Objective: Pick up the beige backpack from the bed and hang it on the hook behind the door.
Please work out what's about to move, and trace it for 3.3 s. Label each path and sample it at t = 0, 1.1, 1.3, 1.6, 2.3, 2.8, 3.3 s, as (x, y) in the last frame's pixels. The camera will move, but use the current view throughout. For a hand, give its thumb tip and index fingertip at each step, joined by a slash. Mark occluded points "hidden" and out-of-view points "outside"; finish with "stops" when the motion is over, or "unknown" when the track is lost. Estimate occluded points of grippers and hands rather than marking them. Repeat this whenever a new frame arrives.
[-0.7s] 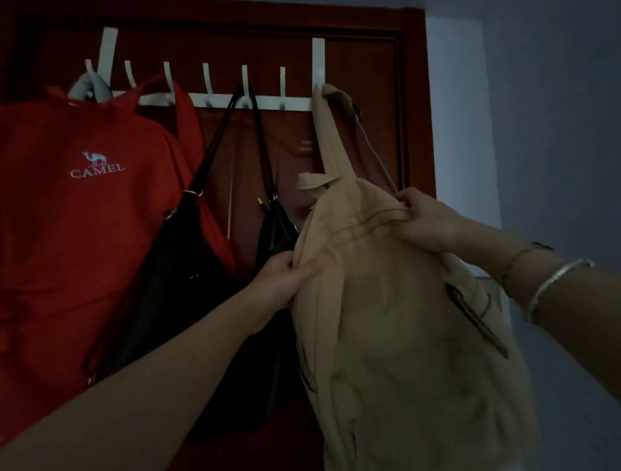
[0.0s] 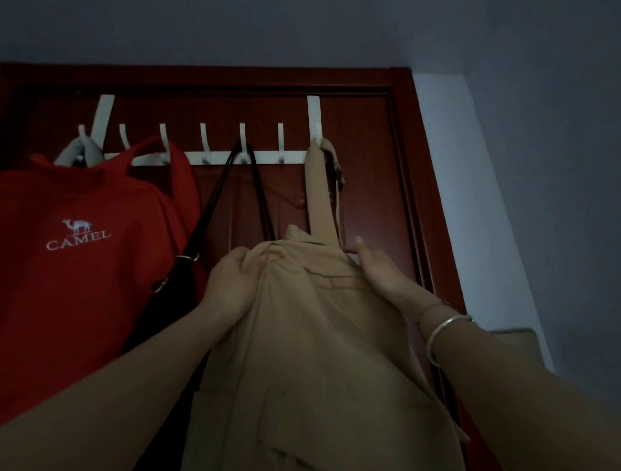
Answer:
beige backpack: (318, 357) (326, 396) (329, 402) (329, 402) (329, 402) (329, 402) hidden
red CAMEL backpack: (68, 291) (68, 291) (68, 291) (68, 291) (83, 296) (90, 295) (74, 297)
left hand: (263, 248)/(260, 261) (237, 259)/(225, 258) (189, 305)/(158, 280) (128, 296)/(114, 281) (25, 204)/(35, 177) (47, 202)/(64, 184) outside
right hand: (353, 233)/(335, 250) (329, 253)/(323, 238) (240, 283)/(227, 274) (197, 273)/(203, 272) (159, 186)/(159, 189) (169, 206)/(181, 203) (29, 183)/(57, 192)

